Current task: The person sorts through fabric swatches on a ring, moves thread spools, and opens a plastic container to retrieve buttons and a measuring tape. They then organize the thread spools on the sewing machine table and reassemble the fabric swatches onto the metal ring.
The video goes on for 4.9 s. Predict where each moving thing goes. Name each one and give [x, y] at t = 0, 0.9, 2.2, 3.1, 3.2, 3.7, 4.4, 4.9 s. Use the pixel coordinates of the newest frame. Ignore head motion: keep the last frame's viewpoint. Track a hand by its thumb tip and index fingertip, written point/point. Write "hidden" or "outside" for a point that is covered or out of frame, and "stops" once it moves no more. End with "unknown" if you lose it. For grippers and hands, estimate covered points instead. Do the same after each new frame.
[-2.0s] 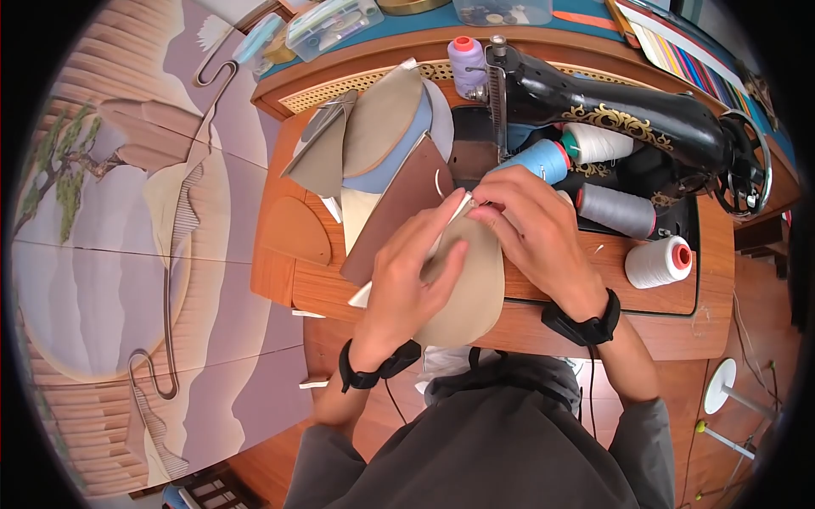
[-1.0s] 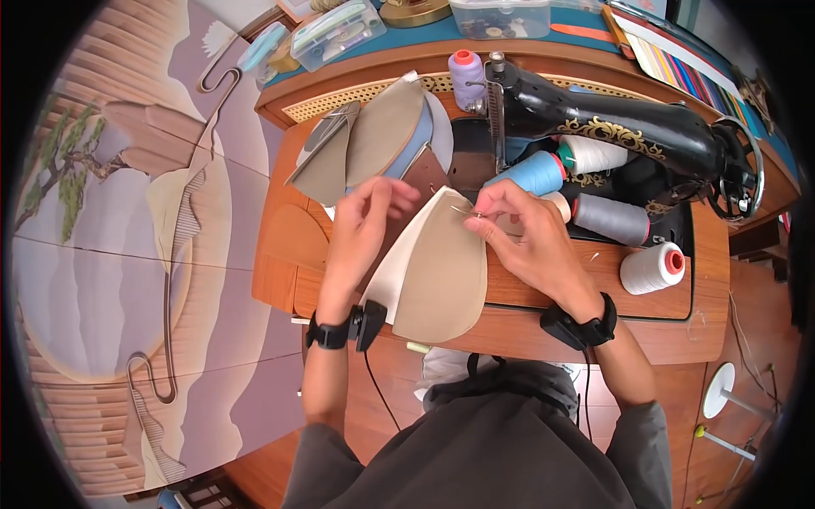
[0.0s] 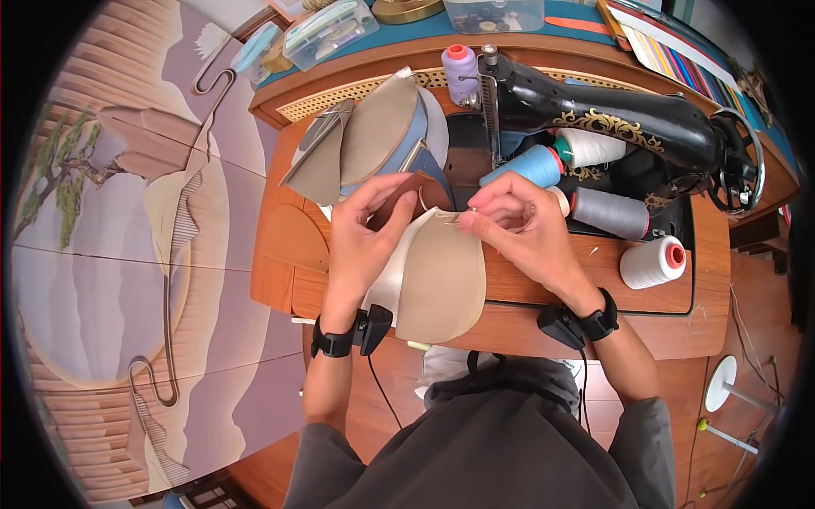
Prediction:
metal ring with tan and brown swatches: [436, 274] [442, 271] [443, 283] [404, 262] [404, 267] [457, 212] [453, 213] [436, 235]
reddish-brown swatch: [418, 197] [425, 216] hidden [378, 296] [377, 300] [434, 242] [435, 247] [428, 272]
navy blue swatch: [430, 172] [430, 172] [426, 205] [379, 269] [366, 280] [432, 217] [422, 215] [424, 270]
metallic champagne swatch: hidden hidden [418, 177] [418, 177] [418, 177] [412, 238] [383, 225] [374, 231]
left hand: [409, 195]/[407, 174] [406, 209]/[412, 184] [413, 202]/[413, 182] [418, 271]/[371, 240] [425, 282]/[368, 244] [419, 192]/[404, 166] [351, 177]/[348, 169] [337, 204]/[329, 181]
right hand: [467, 220]/[476, 209] [474, 217]/[480, 200] [471, 225]/[471, 211] [436, 244]/[438, 221] [419, 255]/[417, 233] [476, 157]/[471, 145] [464, 155]/[459, 154] [449, 191]/[437, 206]

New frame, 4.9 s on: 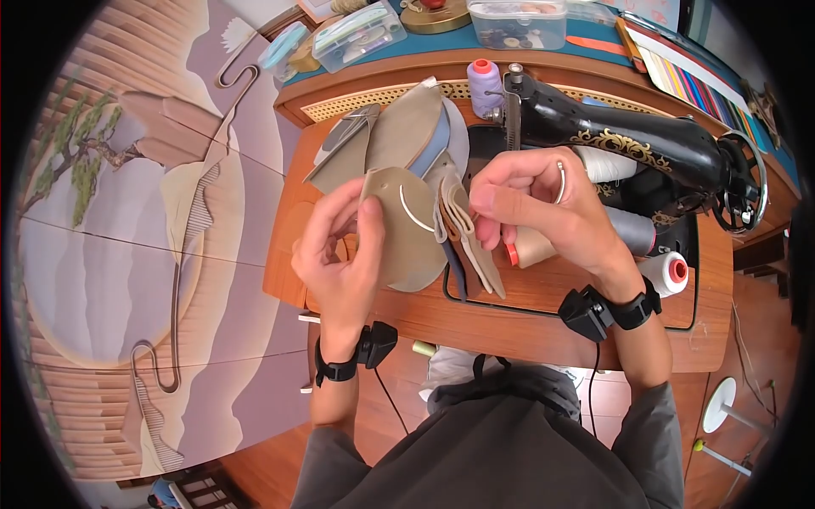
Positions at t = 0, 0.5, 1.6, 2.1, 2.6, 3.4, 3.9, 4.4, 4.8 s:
metal ring with tan and brown swatches: [463, 235] [464, 236] [513, 199] [510, 197] [505, 206] [481, 260] [477, 257] [451, 250] [467, 263]
reddish-brown swatch: [467, 261] [472, 262] [505, 227] [505, 223] [502, 233] hidden hidden hidden hidden
navy blue swatch: [455, 265] [458, 265] [505, 209] [504, 204] [490, 220] hidden hidden hidden hidden
metallic champagne swatch: [405, 229] [422, 255] [496, 210] [494, 205] [479, 220] [428, 264] [432, 262] hidden hidden
metallic silver swatch: [446, 172] [446, 172] [446, 172] [399, 233] [429, 231] [385, 212] [400, 211] [386, 202] [431, 248]
left hand: [370, 201]/[363, 180] [401, 222]/[405, 194] [367, 247]/[348, 243] [405, 228]/[390, 209] [421, 207]/[416, 190] [383, 217]/[376, 184] [385, 214]/[385, 186] [357, 218]/[344, 200] [384, 228]/[380, 217]
right hand: [479, 196]/[465, 210] [480, 184]/[465, 201] [580, 123]/[541, 122] [583, 118]/[543, 117] [555, 123]/[520, 136] [469, 185]/[450, 205] [462, 182]/[453, 200] [449, 231]/[449, 224] [472, 190]/[453, 208]

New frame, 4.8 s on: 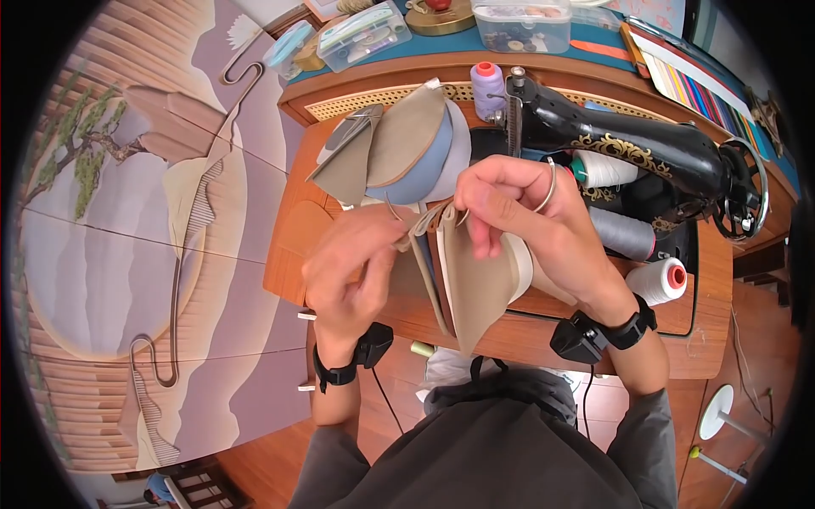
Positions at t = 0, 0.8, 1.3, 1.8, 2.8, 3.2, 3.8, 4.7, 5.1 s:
metal ring with tan and brown swatches: [465, 265] [445, 236] [460, 222] [453, 224] [455, 248] [448, 243] [437, 249] [510, 193] [513, 186]
orange-brown leather swatch: [299, 232] [299, 232] [299, 232] [310, 237] [418, 271] [403, 235] [408, 262] [488, 193] [491, 181]
left hand: [384, 228]/[380, 217] [465, 262]/[418, 210] [327, 253]/[323, 231] [312, 240]/[308, 233] [365, 205]/[354, 189] [404, 245]/[374, 213] [489, 321]/[410, 219] [383, 130]/[363, 105] [425, 122]/[403, 102]
right hand: [470, 193]/[452, 210] [483, 183]/[455, 192] [496, 158]/[467, 172] [493, 158]/[466, 174] [463, 180]/[448, 208] [473, 187]/[447, 200] [486, 170]/[451, 192] [579, 95]/[538, 112] [581, 96]/[543, 113]

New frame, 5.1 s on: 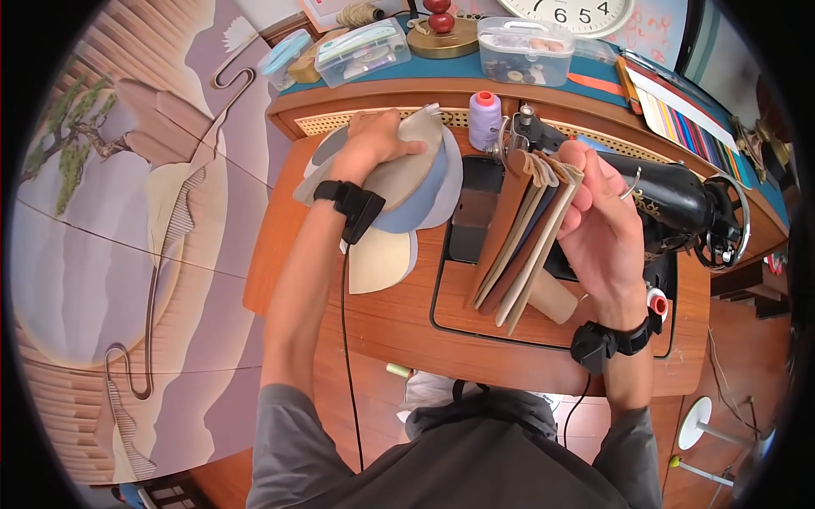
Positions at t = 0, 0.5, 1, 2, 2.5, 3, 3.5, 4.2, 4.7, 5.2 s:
metal ring with tan and brown swatches: [525, 232] [524, 233] [516, 240] [514, 239] [505, 242] [504, 245] [503, 243] [512, 244] [509, 242] [499, 247]
orange-brown leather swatch: [499, 223] [498, 225] [490, 239] [488, 235] [482, 237] [479, 231] [479, 229] hidden hidden hidden
ring of taupe and blue swatches: [405, 176] [392, 178] [368, 217] [334, 227] [275, 271] [283, 258] [289, 265] stops
ring of gray swatches: hidden hidden hidden [337, 188] [337, 188] [337, 188] [337, 188] [340, 182] [366, 182] [372, 168]
left hand: [420, 148]/[398, 125] [407, 141]/[382, 120] [343, 228]/[320, 176] [255, 245]/[251, 210] [216, 238]/[234, 227] [253, 211]/[249, 216] [326, 210]/[321, 179] [329, 135]/[331, 130] [399, 166]/[401, 144] [450, 193]/[446, 175]
right hand: [597, 151]/[559, 164] [597, 149]/[559, 161] [585, 156]/[548, 169] [582, 156]/[544, 172] [569, 154]/[544, 181] [576, 158]/[537, 174] [579, 160]/[542, 176] [580, 161]/[539, 181] [576, 162]/[537, 176] [558, 170]/[526, 189]

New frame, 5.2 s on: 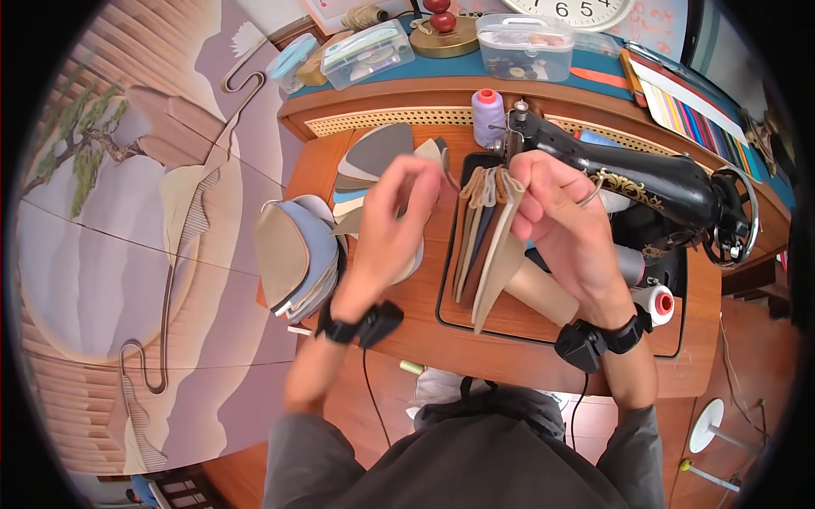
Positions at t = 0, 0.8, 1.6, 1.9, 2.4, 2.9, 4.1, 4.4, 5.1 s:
metal ring with tan and brown swatches: [486, 242] [495, 246] [508, 244] [516, 244] [510, 242] [497, 250] [398, 270] [383, 276] [420, 291]
ring of gray swatches: [372, 168] [372, 165] [401, 173] stops
cream and lilac swatches: [410, 257] [410, 257] [371, 252] [395, 247] [330, 270] [406, 282] hidden hidden [367, 285]
beige and charcoal swatches: [433, 153] [433, 153] [427, 173] [428, 177] [360, 225] [368, 216] stops
left hand: [447, 190]/[444, 173] [417, 198]/[418, 181] [415, 225]/[410, 216] [401, 190]/[392, 178] [312, 204]/[321, 196] [343, 263]/[349, 251] [374, 282]/[319, 237] [368, 285]/[325, 242] [394, 283]/[369, 254]
right hand: [544, 164]/[513, 184] [555, 158]/[526, 177] [579, 152]/[541, 167] [586, 152]/[546, 158] [579, 153]/[540, 161] [565, 159]/[525, 171] [407, 301]/[399, 271] [386, 299]/[382, 275] [436, 233]/[422, 232]

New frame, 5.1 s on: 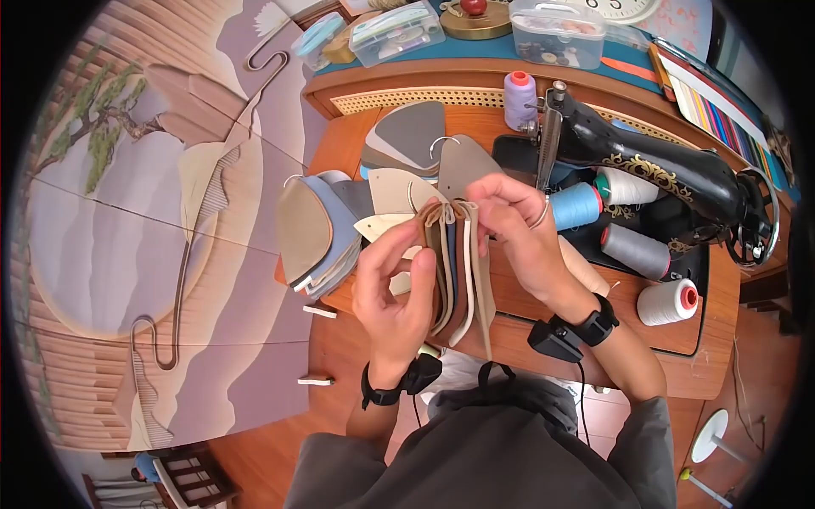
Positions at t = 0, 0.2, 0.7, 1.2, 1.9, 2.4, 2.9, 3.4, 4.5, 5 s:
metal ring with tan and brown swatches: [455, 265] [458, 264] [457, 269] [446, 265] [502, 198] [494, 201] [512, 213] [493, 232] [491, 265] [503, 277]
orange-brown leather swatch: hidden hidden hidden hidden hidden hidden [498, 210] [493, 247] [493, 282] [509, 290]
cream and lilac swatches: [388, 232] [388, 232] [388, 232] [388, 232] [435, 258] [413, 241] [377, 274] [410, 162] [430, 195] [445, 191]
left hand: [427, 255]/[403, 224] [435, 256]/[401, 221] [446, 260]/[420, 226] [376, 242]/[355, 221] [394, 239]/[366, 221] [373, 209]/[357, 189] [357, 204]/[351, 174] [407, 130]/[399, 112] [414, 160]/[427, 136] [444, 206]/[445, 170]
right hand: [474, 204]/[460, 203] [476, 202]/[462, 201] [475, 210]/[461, 209] [477, 211]/[458, 202] [564, 132]/[522, 117] [561, 129]/[512, 133] [576, 115]/[532, 125] [509, 140]/[468, 141] [478, 184]/[439, 178] [486, 200]/[453, 160]

